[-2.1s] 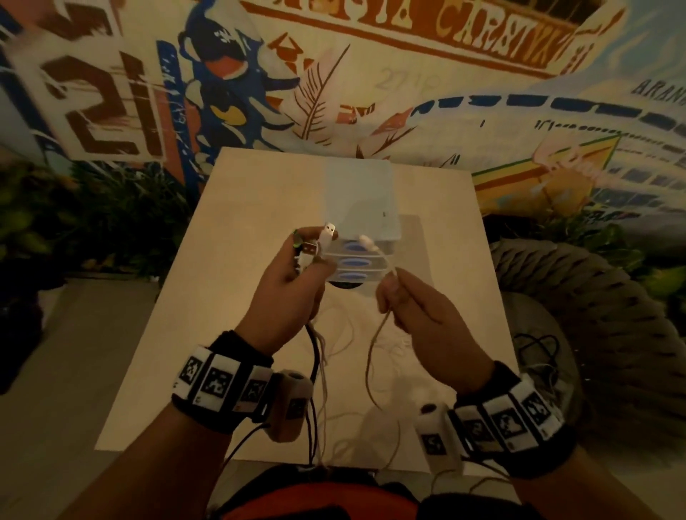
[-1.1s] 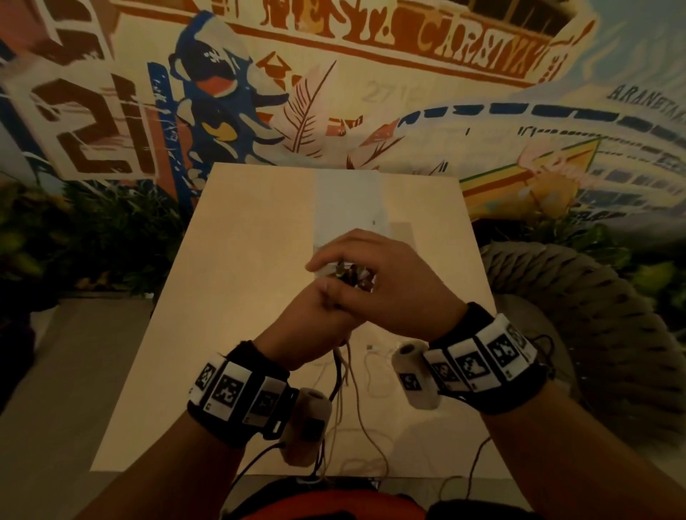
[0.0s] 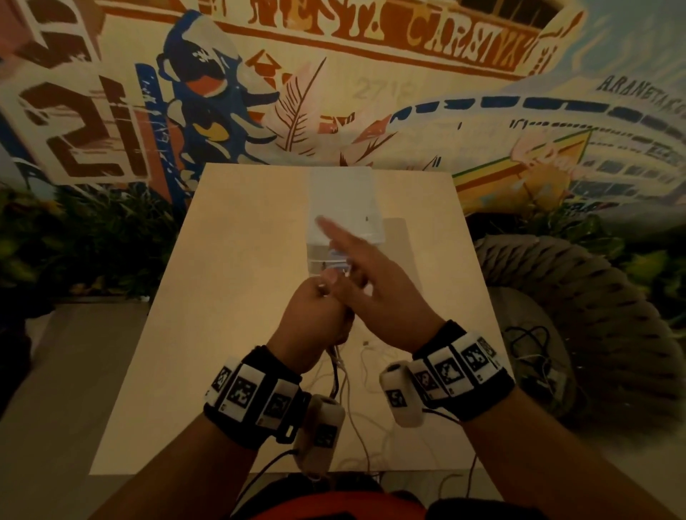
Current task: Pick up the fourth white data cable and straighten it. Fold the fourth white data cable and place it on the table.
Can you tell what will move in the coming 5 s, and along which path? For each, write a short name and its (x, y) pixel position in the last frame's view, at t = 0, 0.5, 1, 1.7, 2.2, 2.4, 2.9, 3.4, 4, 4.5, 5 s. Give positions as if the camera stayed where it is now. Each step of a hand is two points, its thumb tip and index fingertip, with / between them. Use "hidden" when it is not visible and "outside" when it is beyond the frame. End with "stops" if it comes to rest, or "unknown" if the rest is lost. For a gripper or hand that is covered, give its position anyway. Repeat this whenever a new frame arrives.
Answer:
bundle of black and white data cables: (334, 345) (338, 320) (296, 325) (301, 356) (286, 369) (285, 367) (331, 363) (331, 359) (309, 338) (322, 338) (311, 340)
white data cable: hidden (429, 340) (429, 340) (429, 340) (403, 330) (393, 331) (388, 304) (396, 295) (369, 284) (383, 267) (387, 275)
left hand: (361, 276)/(363, 302) (361, 284)/(364, 276) (297, 249)/(312, 242) (307, 285)/(321, 281) (292, 302)/(308, 298) (291, 302)/(305, 299) (360, 300)/(366, 290) (360, 295)/(362, 294) (318, 266)/(326, 276) (346, 272)/(344, 286) (326, 271)/(327, 278)
right hand: (323, 272)/(320, 224) (331, 333)/(340, 360) (381, 433)/(405, 454) (423, 424)/(427, 423) (385, 340)/(383, 338) (377, 343)/(384, 341) (370, 318)/(374, 314) (376, 309)/(379, 303) (397, 354)/(396, 352) (365, 285)/(353, 283) (384, 273)/(372, 281)

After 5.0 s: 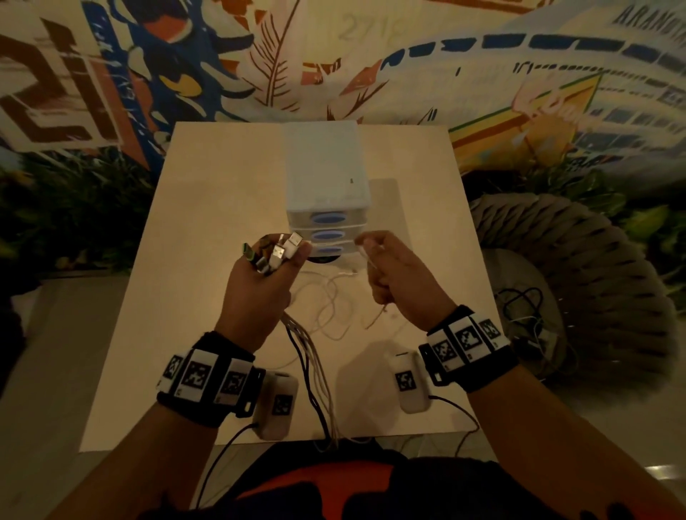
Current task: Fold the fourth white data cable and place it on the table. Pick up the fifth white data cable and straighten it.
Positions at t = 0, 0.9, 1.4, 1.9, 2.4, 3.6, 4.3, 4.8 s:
bundle of black and white data cables: (287, 319) (293, 317) (284, 315) (280, 309) (291, 325) (256, 362) (246, 368) (278, 358)
white data cable: (359, 252) (334, 254) (340, 289) (354, 320) (350, 382) hidden hidden hidden
white data cable: hidden hidden (330, 306) (330, 306) (330, 306) (330, 306) (325, 302) (339, 294)
left hand: (302, 243)/(302, 250) (293, 237)/(314, 238) (268, 229)/(272, 265) (247, 222)/(256, 262) (299, 248)/(286, 264) (229, 272)/(219, 314) (241, 291)/(227, 324) (290, 284)/(310, 291)
right hand: (368, 242)/(356, 252) (344, 262)/(329, 275) (379, 285)/(401, 309) (450, 367)/(441, 365) (394, 435)/(388, 429) (309, 441)/(309, 422) (344, 276)/(347, 272) (363, 286)/(368, 279)

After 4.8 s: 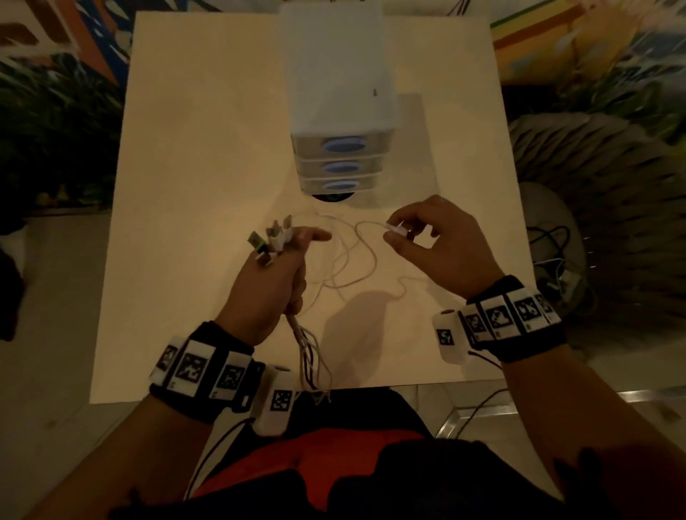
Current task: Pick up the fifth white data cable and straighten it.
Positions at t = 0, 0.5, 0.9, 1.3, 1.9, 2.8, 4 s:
bundle of black and white data cables: (293, 321) (326, 282) (281, 245) (314, 244) (306, 267) (284, 271) (225, 331)
white data cable: (362, 244) (401, 226) (361, 230) (379, 269) (382, 308) hidden hidden
white data cable: (327, 257) (327, 257) (327, 257) (327, 257) (327, 257) (327, 257) (307, 255)
left hand: (302, 233)/(326, 241) (336, 176)/(350, 215) (245, 127)/(267, 164) (298, 121)/(299, 160) (301, 141)/(278, 188) (245, 146)/(219, 203) (213, 233)/(190, 270)
right hand: (390, 234)/(395, 225) (362, 262)/(359, 212) (446, 294)/(450, 322) (416, 348)/(430, 379) (414, 427)/(415, 388) (305, 318)/(339, 331) (318, 236)/(325, 228)

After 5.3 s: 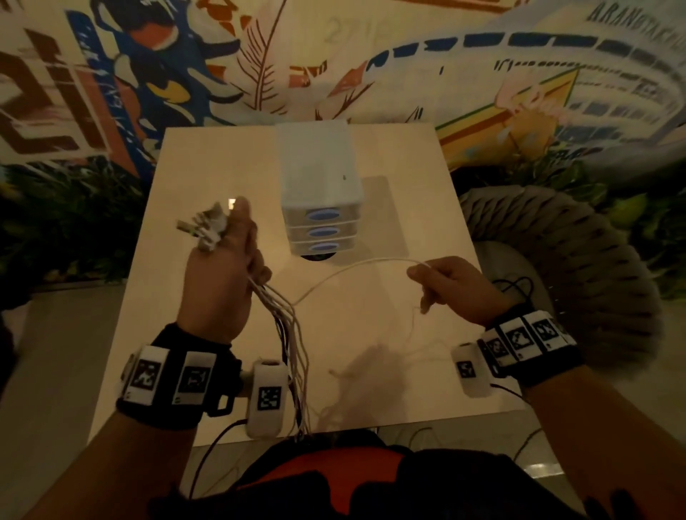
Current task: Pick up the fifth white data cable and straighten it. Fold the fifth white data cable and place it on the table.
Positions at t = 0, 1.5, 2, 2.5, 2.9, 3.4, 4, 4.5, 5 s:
bundle of black and white data cables: (270, 300) (266, 306) (286, 300) (307, 298) (305, 297) (326, 310) (320, 288) (325, 268) (328, 279)
white data cable: (364, 263) (383, 298) (375, 325) (364, 359) hidden hidden hidden hidden hidden
left hand: (241, 201)/(248, 238) (292, 231)/(294, 246) (320, 240)/(321, 222) (318, 212)/(327, 255) (317, 212)/(324, 254) (360, 270)/(348, 271) (337, 205)/(351, 217) (348, 226)/(346, 210) (324, 200)/(351, 200)
right hand: (408, 265)/(430, 296) (464, 354)/(472, 373) (430, 488)/(438, 502) (406, 356)/(400, 314) (283, 311)/(295, 333) (290, 280)/(263, 159) (288, 203)/(300, 109) (304, 274)/(330, 300) (316, 317)/(333, 321)

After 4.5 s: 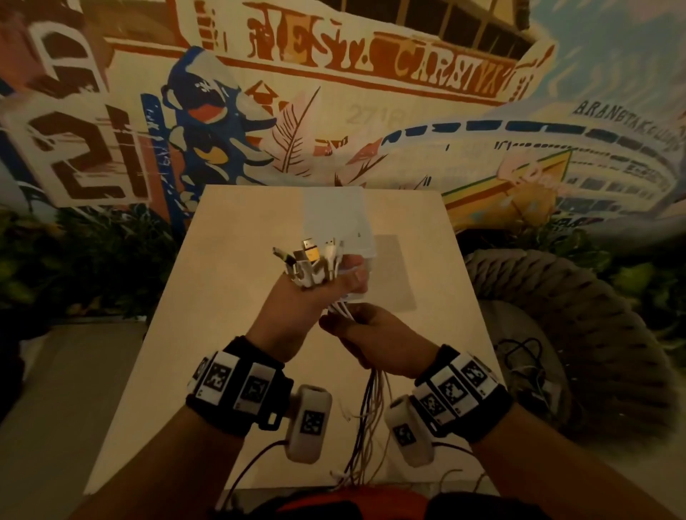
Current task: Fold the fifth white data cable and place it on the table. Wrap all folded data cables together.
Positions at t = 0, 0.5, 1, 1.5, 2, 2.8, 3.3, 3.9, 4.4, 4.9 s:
bundle of black and white data cables: (341, 311) (343, 321) (352, 337) (348, 346) (343, 330) (327, 321) (340, 349) (325, 332) (368, 311) (377, 329)
left hand: (363, 275)/(362, 263) (344, 253)/(366, 255) (354, 299)/(366, 283) (348, 318)/(337, 276) (362, 272)/(366, 281) (322, 240)/(284, 263) (372, 272)/(342, 289) (359, 271)/(360, 288) (339, 312)/(343, 315) (349, 329)/(355, 320)
right hand: (322, 315)/(343, 340) (330, 355)/(344, 362) (312, 277)/(294, 235) (297, 261)/(294, 271) (312, 268)/(330, 197) (360, 340)/(381, 376) (402, 444)/(404, 452) (336, 332)/(354, 366) (358, 289)/(357, 323) (332, 330)/(343, 332)

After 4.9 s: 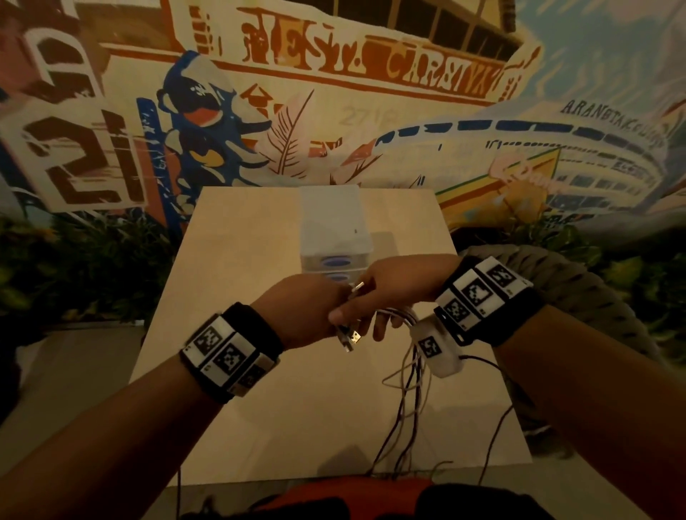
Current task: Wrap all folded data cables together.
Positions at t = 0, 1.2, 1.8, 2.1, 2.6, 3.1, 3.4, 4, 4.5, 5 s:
bundle of black and white data cables: (375, 316) (373, 309) (346, 282) (320, 271) (323, 291) (296, 259) (330, 263) (340, 293) (365, 296) (372, 320)
left hand: (349, 318)/(354, 309) (347, 323)/(361, 268) (353, 232)/(374, 252) (319, 205)/(320, 242) (322, 225)/(322, 258) (299, 162)/(316, 186) (356, 184)/(366, 209) (346, 257)/(359, 258) (357, 299)/(363, 289) (350, 314)/(349, 310)
right hand: (332, 316)/(342, 320) (342, 315)/(358, 316) (322, 293)/(329, 292) (329, 299)/(333, 310) (360, 297)/(374, 319) (399, 389)/(380, 396) (376, 308)/(367, 247) (349, 295)/(352, 316) (359, 276)/(358, 308) (338, 329)/(348, 332)

